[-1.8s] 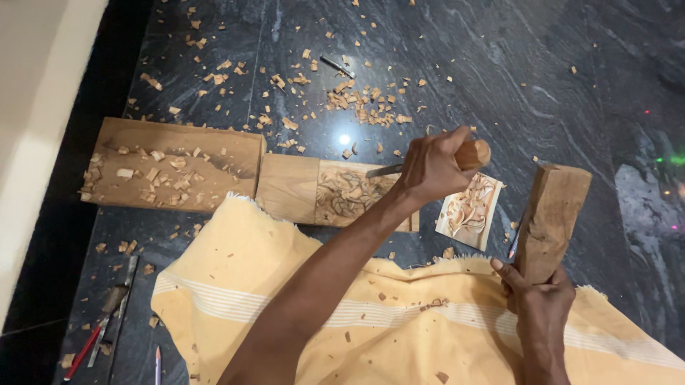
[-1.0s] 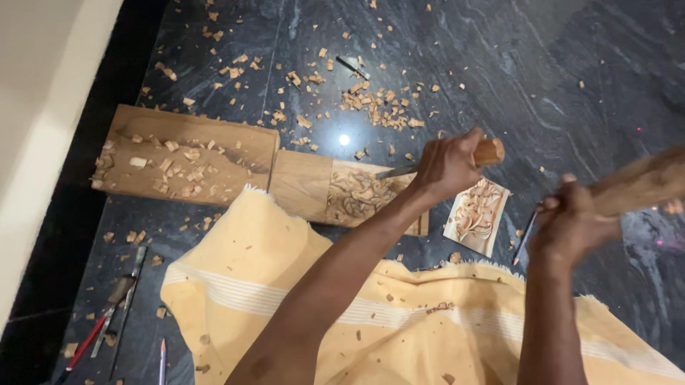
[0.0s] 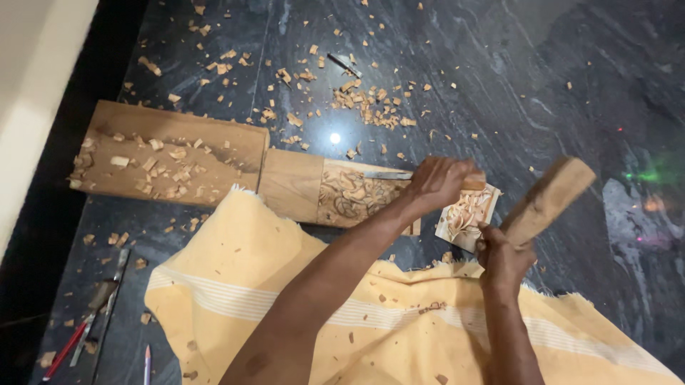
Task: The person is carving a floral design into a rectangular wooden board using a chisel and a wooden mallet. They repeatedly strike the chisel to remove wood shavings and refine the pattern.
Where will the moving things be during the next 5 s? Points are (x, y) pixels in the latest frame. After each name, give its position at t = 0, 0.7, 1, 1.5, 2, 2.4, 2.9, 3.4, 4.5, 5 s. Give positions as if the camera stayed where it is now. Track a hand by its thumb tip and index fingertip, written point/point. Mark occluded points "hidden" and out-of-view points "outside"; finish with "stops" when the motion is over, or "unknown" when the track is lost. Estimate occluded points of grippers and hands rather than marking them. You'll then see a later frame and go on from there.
wooden-handled chisel: (426, 178) (435, 178) (428, 173) (428, 167) (420, 164) (417, 159) (415, 158) (413, 155) (417, 155) (414, 145)
wooden block mallet: (544, 207) (534, 213) (564, 210) (563, 180) (595, 201) (557, 157) (527, 158) (544, 143) (571, 190) (505, 124)
left hand: (457, 175)/(468, 172) (461, 185)/(474, 174) (458, 176)/(467, 164) (471, 154)/(481, 157) (453, 156)/(461, 147) (450, 154)/(457, 140) (445, 148)/(456, 139) (448, 142)/(449, 138) (447, 138)/(452, 127) (445, 128)/(444, 118)
right hand: (481, 233)/(495, 229) (483, 237)/(498, 240) (502, 233)/(521, 237) (501, 207)/(525, 207) (526, 216)/(549, 221) (489, 197)/(512, 192) (482, 199)/(493, 195) (498, 187)/(507, 181) (508, 224)/(529, 224) (498, 167)/(522, 143)

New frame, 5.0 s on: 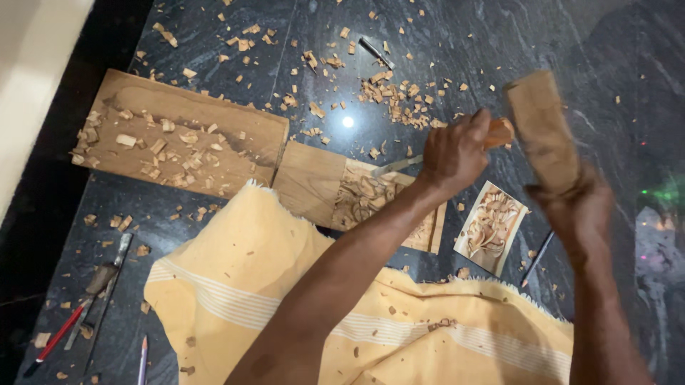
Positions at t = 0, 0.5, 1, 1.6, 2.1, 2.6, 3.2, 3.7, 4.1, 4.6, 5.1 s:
wooden-handled chisel: (443, 152) (442, 162) (432, 165) (436, 160) (427, 164) (419, 161) (412, 167) (428, 160) (440, 169) (436, 165) (436, 161)
wooden block mallet: (546, 139) (530, 168) (518, 173) (588, 174) (593, 173) (577, 183) (499, 176) (520, 186) (621, 224) (533, 187) (622, 210)
left hand: (479, 137)/(481, 127) (478, 146)/(488, 135) (480, 146)/(479, 146) (468, 158)/(477, 149) (453, 162)/(467, 154) (449, 163)/(468, 148) (443, 162)/(457, 149) (460, 155)/(470, 144) (491, 181)/(495, 177) (464, 160)/(477, 156) (473, 166)/(488, 147)
right hand: (531, 185)/(562, 162) (513, 210)/(522, 201) (499, 213)/(514, 202) (509, 209)/(515, 209) (504, 210)/(513, 210) (490, 210)/(507, 209) (477, 211)/(493, 200) (475, 216)/(502, 204) (537, 245)/(560, 251) (492, 227)/(525, 208) (535, 232)/(566, 233)

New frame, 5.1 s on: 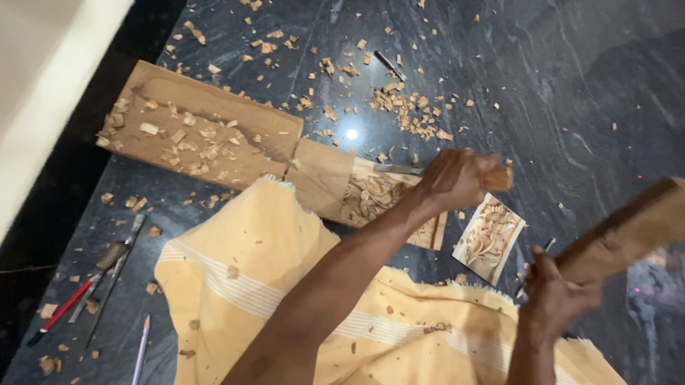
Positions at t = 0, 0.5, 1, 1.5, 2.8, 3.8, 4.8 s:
wooden-handled chisel: (445, 173) (440, 175) (433, 171) (431, 166) (429, 161) (430, 167) (434, 174)
wooden block mallet: (621, 235) (564, 199) (530, 197) (550, 181) (514, 183) (534, 182) (632, 252)
left hand: (481, 181)/(496, 164) (474, 176)/(484, 169) (471, 172)/(479, 169) (463, 170)/(474, 162) (461, 163)/(471, 156) (460, 169)/(471, 163) (468, 176)/(477, 165)
right hand: (536, 250)/(565, 254) (498, 227)/(516, 225) (484, 228)/(511, 220) (494, 214)/(519, 209) (477, 225)/(510, 205) (485, 222)/(518, 211) (554, 263)/(584, 267)

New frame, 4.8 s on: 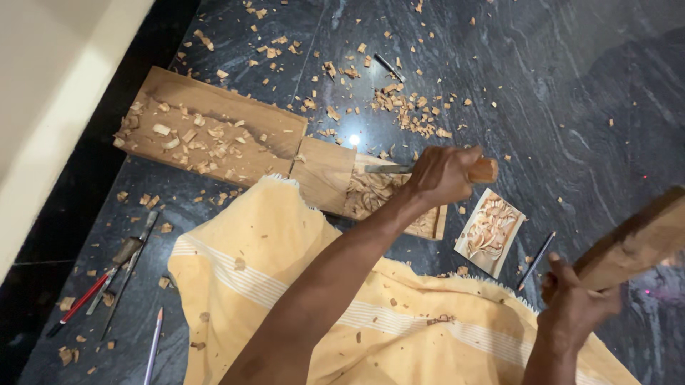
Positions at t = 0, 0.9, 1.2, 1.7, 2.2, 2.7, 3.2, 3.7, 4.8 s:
wooden block mallet: (632, 243) (641, 272) (652, 276) (584, 207) (609, 227) (562, 187) (508, 191) (505, 201) (627, 232)
left hand: (466, 171)/(475, 160) (495, 183)/(482, 168) (495, 186)/(484, 167) (480, 183)/(476, 176) (470, 182)/(474, 175) (467, 179)/(475, 167) (459, 176)/(471, 160) (458, 172)/(467, 162) (476, 157)/(475, 149)
right hand: (555, 255)/(584, 259) (576, 261)/(607, 272) (600, 254)/(648, 270) (518, 231)/(526, 236) (513, 232)/(523, 235) (498, 223)/(514, 217) (483, 227)/(501, 221) (469, 234)/(488, 225) (553, 240)/(571, 249)

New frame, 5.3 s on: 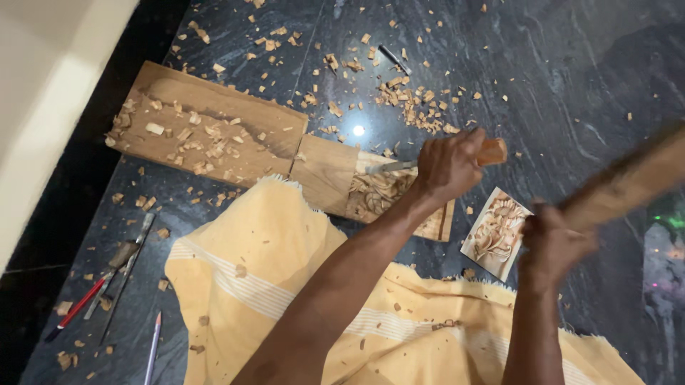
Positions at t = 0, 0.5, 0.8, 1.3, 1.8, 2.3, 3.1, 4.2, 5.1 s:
wooden-handled chisel: (439, 160) (432, 163) (433, 162) (432, 172) (433, 167) (430, 151) (422, 175) (365, 155) (367, 165)
wooden block mallet: (619, 184) (577, 160) (599, 165) (571, 210) (627, 230) (520, 155) (522, 210) (552, 266) (547, 264)
left hand: (473, 152)/(478, 142) (464, 156)/(473, 140) (462, 157)/(470, 144) (463, 183)/(469, 176) (493, 178)/(474, 159) (476, 145)/(467, 132) (468, 179)/(472, 160) (392, 169)/(390, 135) (398, 177)/(389, 160)
right hand: (529, 205)/(557, 201) (512, 202)/(535, 194) (519, 201)/(537, 193) (498, 241)/(518, 242) (541, 248)/(569, 253) (500, 205)/(529, 182) (480, 249)/(504, 241) (492, 294)/(510, 296) (487, 295)/(509, 296)

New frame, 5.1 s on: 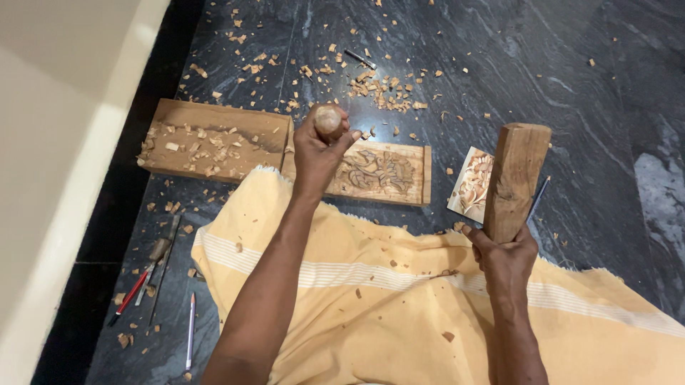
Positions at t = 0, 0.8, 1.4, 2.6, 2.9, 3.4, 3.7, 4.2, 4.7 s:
wooden-handled chisel: (329, 128) (331, 129) (357, 136) (326, 136) (333, 133) (344, 142) (292, 111) (416, 110) (398, 123)
wooden block mallet: (514, 185) (511, 186) (570, 109) (498, 180) (500, 175) (433, 138) (467, 212) (460, 202) (503, 171)
left hand: (358, 134)/(345, 120) (360, 134)/(347, 120) (382, 142)/(369, 124) (350, 130)/(336, 120) (362, 131)/(348, 120) (364, 140)/(355, 131) (314, 97)/(293, 85) (441, 109)/(437, 66) (438, 117)/(429, 98)
right hand: (466, 226)/(488, 223) (464, 227)/(488, 222) (483, 171)/(524, 157) (477, 224)/(508, 218) (474, 218)/(510, 214) (459, 194)/(479, 164) (435, 257)/(450, 251) (433, 246)/(437, 239) (456, 210)/(469, 212)

